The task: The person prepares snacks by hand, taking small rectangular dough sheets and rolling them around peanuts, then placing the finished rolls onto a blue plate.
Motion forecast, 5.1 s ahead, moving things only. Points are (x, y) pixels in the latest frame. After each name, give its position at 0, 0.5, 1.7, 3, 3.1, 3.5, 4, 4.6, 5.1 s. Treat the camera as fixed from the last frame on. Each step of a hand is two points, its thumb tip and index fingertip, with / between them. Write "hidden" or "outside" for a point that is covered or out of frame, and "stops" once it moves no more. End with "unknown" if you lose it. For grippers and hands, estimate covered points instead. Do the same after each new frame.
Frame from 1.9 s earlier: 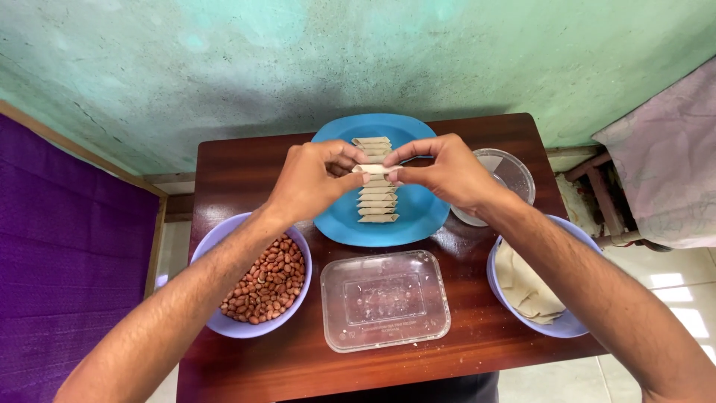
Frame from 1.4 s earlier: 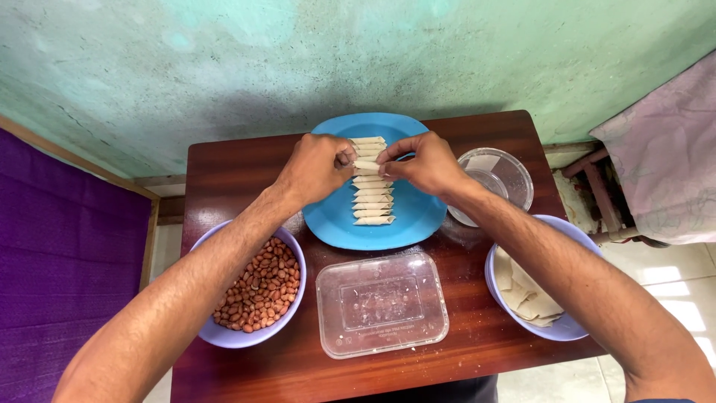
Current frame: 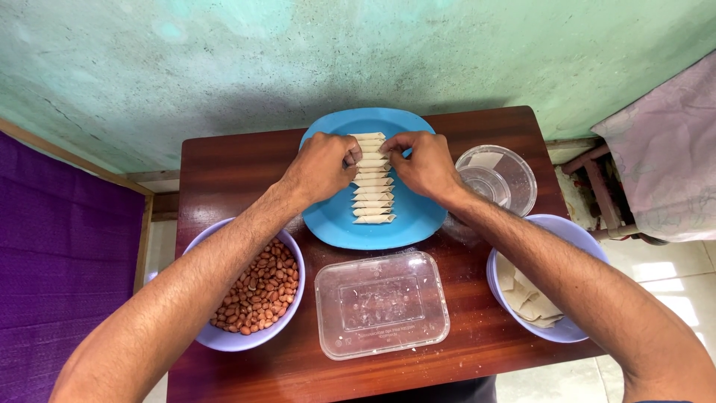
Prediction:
small rectangular dough sheet: hidden hidden hidden hidden hidden hidden (529, 263) (581, 271) (586, 246)
small rectangular dough sheet: hidden hidden hidden hidden hidden (572, 269) (531, 246) (556, 238) (560, 249)
left hand: (351, 168)/(356, 162) (347, 156)/(350, 150) (265, 294)/(271, 249) (375, 273)/(372, 268) (419, 291)/(417, 272) (562, 290)/(583, 234) (522, 248)/(516, 242) (554, 231)/(570, 227) (571, 238)/(580, 252)
right hand: (394, 151)/(383, 146) (409, 146)/(398, 141) (529, 296)/(514, 259) (543, 268)/(549, 258) (566, 263)/(553, 256) (589, 264)/(581, 258) (533, 283)/(538, 267) (598, 269)/(585, 265) (599, 233)/(604, 234)

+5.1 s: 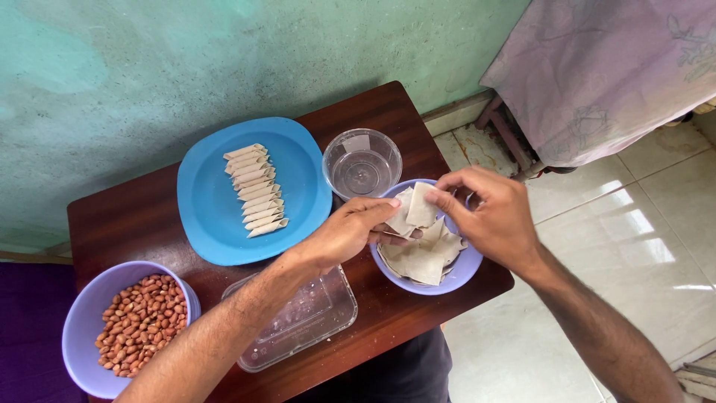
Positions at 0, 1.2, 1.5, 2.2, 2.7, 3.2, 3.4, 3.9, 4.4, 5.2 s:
small rectangular dough sheet: (423, 205) (440, 202) (443, 197) (451, 194) (465, 210) (424, 218) (417, 225) (429, 219) (407, 234) (417, 218)
small rectangular dough sheet: (401, 214) (409, 224) (411, 224) (418, 225) (423, 225) (417, 232) (425, 209) (414, 216) (422, 212) (410, 212)
left hand: (400, 203)/(424, 211) (404, 235)/(409, 223) (421, 233)/(426, 223) (433, 239)/(427, 235) (415, 223)/(432, 187) (413, 201)/(419, 200) (410, 199)/(417, 199) (406, 200)/(413, 199) (401, 203)/(409, 202) (401, 204)/(409, 204)
right hand: (429, 190)/(435, 189) (451, 187)/(450, 181) (455, 196)/(451, 179) (465, 193)/(460, 182) (474, 209)/(473, 198) (429, 234)/(437, 232) (418, 248)/(415, 241) (434, 238)/(439, 230) (412, 265)/(406, 250) (426, 247)/(416, 231)

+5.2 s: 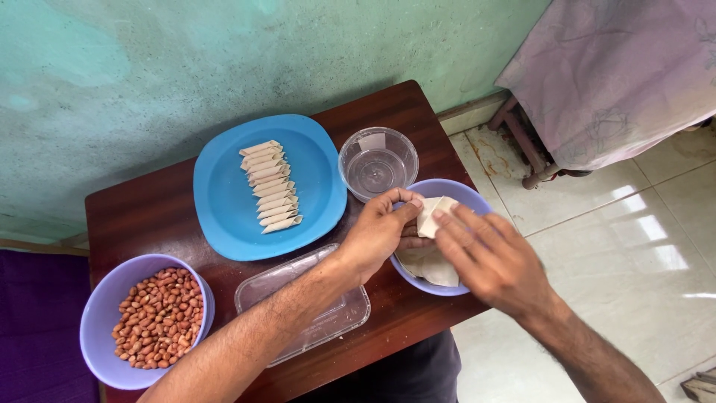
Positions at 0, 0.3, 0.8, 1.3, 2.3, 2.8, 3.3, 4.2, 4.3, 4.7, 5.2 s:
small rectangular dough sheet: (436, 217) (447, 209) (459, 202) (448, 213) (445, 206) (423, 196) (421, 232) (292, 299) (290, 295) (290, 300) (294, 303)
small rectangular dough sheet: (427, 210) (438, 224) (442, 219) (438, 218) (440, 218) (418, 236) hidden hidden hidden hidden hidden
left hand: (419, 203)/(427, 202) (431, 205)/(436, 205) (435, 223)/(427, 194) (446, 223)/(434, 205) (435, 201)/(436, 203) (417, 210)/(411, 182) (418, 232)/(414, 248) (262, 338)/(259, 338) (275, 334)/(263, 318) (282, 320)/(279, 313) (282, 320)/(279, 315)
right hand: (446, 247)/(436, 230) (455, 223)/(452, 215) (480, 202)/(472, 183) (447, 232)/(441, 206) (449, 212)/(442, 191) (439, 237)/(431, 217) (428, 241)/(421, 240) (306, 306)/(295, 303) (300, 309)/(291, 306) (299, 322)/(287, 318) (298, 322)/(296, 315)

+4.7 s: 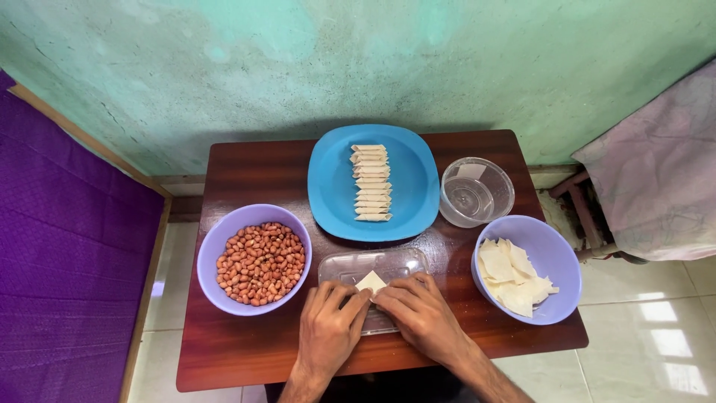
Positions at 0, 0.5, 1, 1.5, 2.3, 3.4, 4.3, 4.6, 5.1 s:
left hand: (368, 298)/(368, 290) (369, 297)/(368, 291) (369, 294)/(369, 289) (375, 292)/(367, 290) (380, 297)/(374, 295) (375, 300)/(367, 296) (288, 279)/(275, 221) (277, 274)/(276, 239) (251, 236)/(265, 227)

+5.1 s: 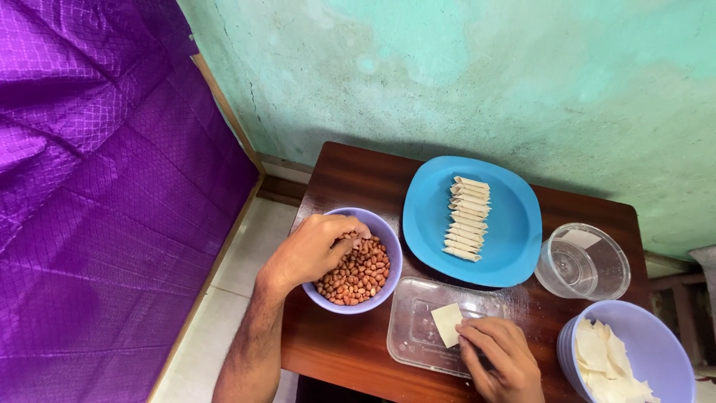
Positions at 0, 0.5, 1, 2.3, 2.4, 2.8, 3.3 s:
small handful of peanuts: (356, 237) (357, 239) (355, 233) (340, 232) stops
left hand: (354, 238)/(368, 234) (358, 235)/(361, 242) (351, 233)/(351, 231) (348, 219)/(346, 220) (349, 220)/(346, 221) (341, 216)/(344, 213) (337, 218)/(339, 218)
right hand: (461, 338)/(460, 329) (398, 303)/(397, 286) (360, 253)/(365, 249) (355, 288)/(339, 256) (357, 273)/(341, 256) (347, 240)/(347, 246) (351, 238)/(351, 243)

